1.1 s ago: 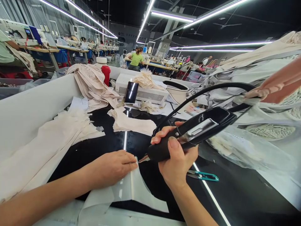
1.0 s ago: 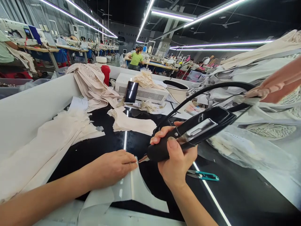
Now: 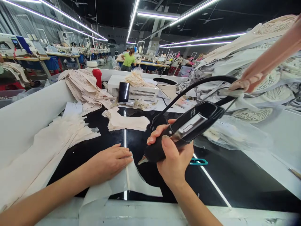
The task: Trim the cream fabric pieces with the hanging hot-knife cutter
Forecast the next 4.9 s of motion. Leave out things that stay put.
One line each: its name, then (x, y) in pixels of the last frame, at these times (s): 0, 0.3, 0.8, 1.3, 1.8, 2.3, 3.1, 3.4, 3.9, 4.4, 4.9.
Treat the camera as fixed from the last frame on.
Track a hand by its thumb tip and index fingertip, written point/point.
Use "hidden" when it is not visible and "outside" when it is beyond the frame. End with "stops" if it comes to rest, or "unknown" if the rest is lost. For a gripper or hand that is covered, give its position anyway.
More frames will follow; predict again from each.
black hot-knife cutter: (184, 130) (183, 133) (170, 132) (175, 135) (196, 141) (203, 156) (182, 143) (175, 141) (185, 137) (206, 117) (206, 117)
cream fabric piece: (120, 182) (122, 187) (120, 187) (120, 188) (123, 190) (123, 168) (121, 166) (120, 165) (129, 184) (120, 181) (128, 119)
left hand: (127, 163)/(133, 162) (132, 171)/(135, 173) (126, 174)/(133, 174) (124, 174)/(131, 176) (126, 178)/(133, 177) (131, 186)/(135, 188) (130, 185)/(135, 188) (130, 185)/(137, 187) (133, 173)/(134, 175) (135, 144)/(138, 145) (121, 106)/(121, 105)
right hand: (159, 132)/(168, 123) (160, 134)/(171, 127) (150, 137)/(160, 132) (154, 140)/(165, 134) (173, 149)/(182, 136) (184, 166)/(190, 153) (161, 149)/(173, 143) (155, 146)/(167, 141) (174, 144)/(179, 132) (134, 177)/(129, 164) (143, 119)/(139, 119)

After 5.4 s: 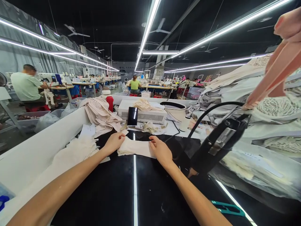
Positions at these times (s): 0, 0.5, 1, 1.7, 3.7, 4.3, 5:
cream fabric piece: hidden (72, 171) (63, 173) (61, 176) (124, 221) (112, 190) (118, 189)
left hand: (128, 138)/(125, 135) (96, 141)/(93, 143) (79, 146)/(77, 143) (73, 151)/(70, 157) (120, 211)/(113, 214) (113, 193)/(132, 199) (111, 197)/(133, 201)
right hand: (147, 141)/(149, 138) (151, 149)/(148, 144) (138, 163)/(134, 163) (119, 180)/(119, 183) unknown

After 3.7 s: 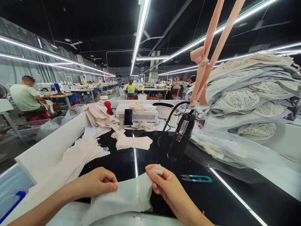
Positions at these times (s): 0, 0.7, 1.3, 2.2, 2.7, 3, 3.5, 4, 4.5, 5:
black hot-knife cutter: (182, 134) (182, 134) (182, 134) (182, 138) (181, 140) (177, 148) (177, 160) (174, 157) stops
cream fabric piece: (125, 196) (114, 176) (118, 176) (120, 169) (125, 177) (122, 178) (119, 179) stops
left hand: (121, 187)/(116, 193) (115, 178)/(131, 182) (114, 183)/(131, 184) (135, 188)/(141, 181) (147, 208)/(141, 202) (142, 205)/(137, 207) (142, 205)/(141, 207) (143, 201)/(144, 209) (143, 196)/(145, 203) (140, 196)/(146, 206)

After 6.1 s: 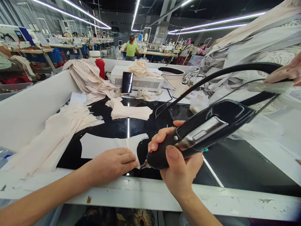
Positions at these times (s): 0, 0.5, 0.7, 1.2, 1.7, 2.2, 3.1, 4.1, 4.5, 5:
black hot-knife cutter: (200, 134) (204, 131) (199, 132) (197, 132) (196, 134) (199, 137) (199, 118) (204, 117) (200, 117) (199, 116)
cream fabric piece: (114, 147) (113, 147) (114, 147) (114, 147) (114, 147) (113, 151) (108, 153) stops
left hand: (132, 166)/(140, 165) (131, 166)/(139, 165) (132, 167)/(140, 165) (132, 166)/(139, 165) (127, 161)/(139, 163) (121, 168)/(133, 175) (144, 156)/(149, 153) stops
right hand: (166, 142)/(175, 125) (170, 137)/(179, 122) (166, 138)/(174, 122) (161, 137)/(174, 124) (161, 139)/(174, 128) (163, 141)/(176, 130) (172, 120)/(184, 119) (176, 119)/(186, 119) (172, 119)/(182, 118) (175, 117)/(182, 117)

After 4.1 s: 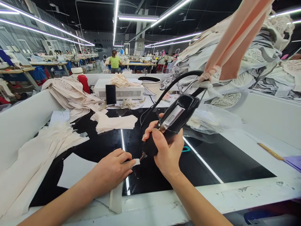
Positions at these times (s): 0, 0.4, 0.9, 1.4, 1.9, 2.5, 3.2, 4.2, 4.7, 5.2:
black hot-knife cutter: (171, 123) (168, 123) (169, 122) (172, 125) (169, 127) (173, 128) (165, 124) (171, 124) (166, 124) (167, 130)
left hand: (130, 170)/(136, 162) (132, 169)/(137, 162) (131, 169)/(136, 163) (131, 168)/(137, 162) (130, 168)/(137, 162) (127, 169)/(133, 169) (125, 169)/(130, 170) stops
right hand: (150, 127)/(159, 126) (147, 128)/(156, 125) (149, 126)/(157, 124) (151, 128)/(160, 124) (149, 130)/(160, 124) (149, 134)/(160, 126) (145, 127)/(154, 118) (150, 127)/(159, 119) (147, 128)/(156, 119) (144, 135)/(153, 126)

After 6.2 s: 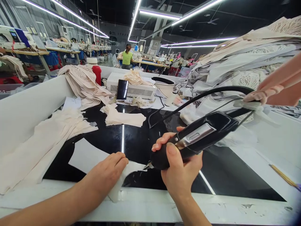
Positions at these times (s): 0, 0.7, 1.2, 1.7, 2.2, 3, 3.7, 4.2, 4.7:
black hot-knife cutter: (195, 139) (194, 146) (193, 148) (190, 136) (173, 130) (171, 134) (163, 128) (159, 125) (196, 142)
left hand: (112, 168)/(127, 168) (109, 166)/(125, 168) (124, 179)/(129, 168) (129, 192)/(133, 167) (132, 195)/(134, 168) (126, 192)/(129, 171) (124, 195)/(128, 173) (114, 174)/(123, 169) (117, 167)/(123, 163)
right hand: (164, 139)/(178, 131) (159, 146)/(175, 140) (158, 148)/(176, 143) (159, 137)/(170, 133) (149, 131)/(160, 126) (143, 136)/(156, 132) (141, 130)/(152, 125) (138, 127)/(148, 123) (166, 142)/(174, 132)

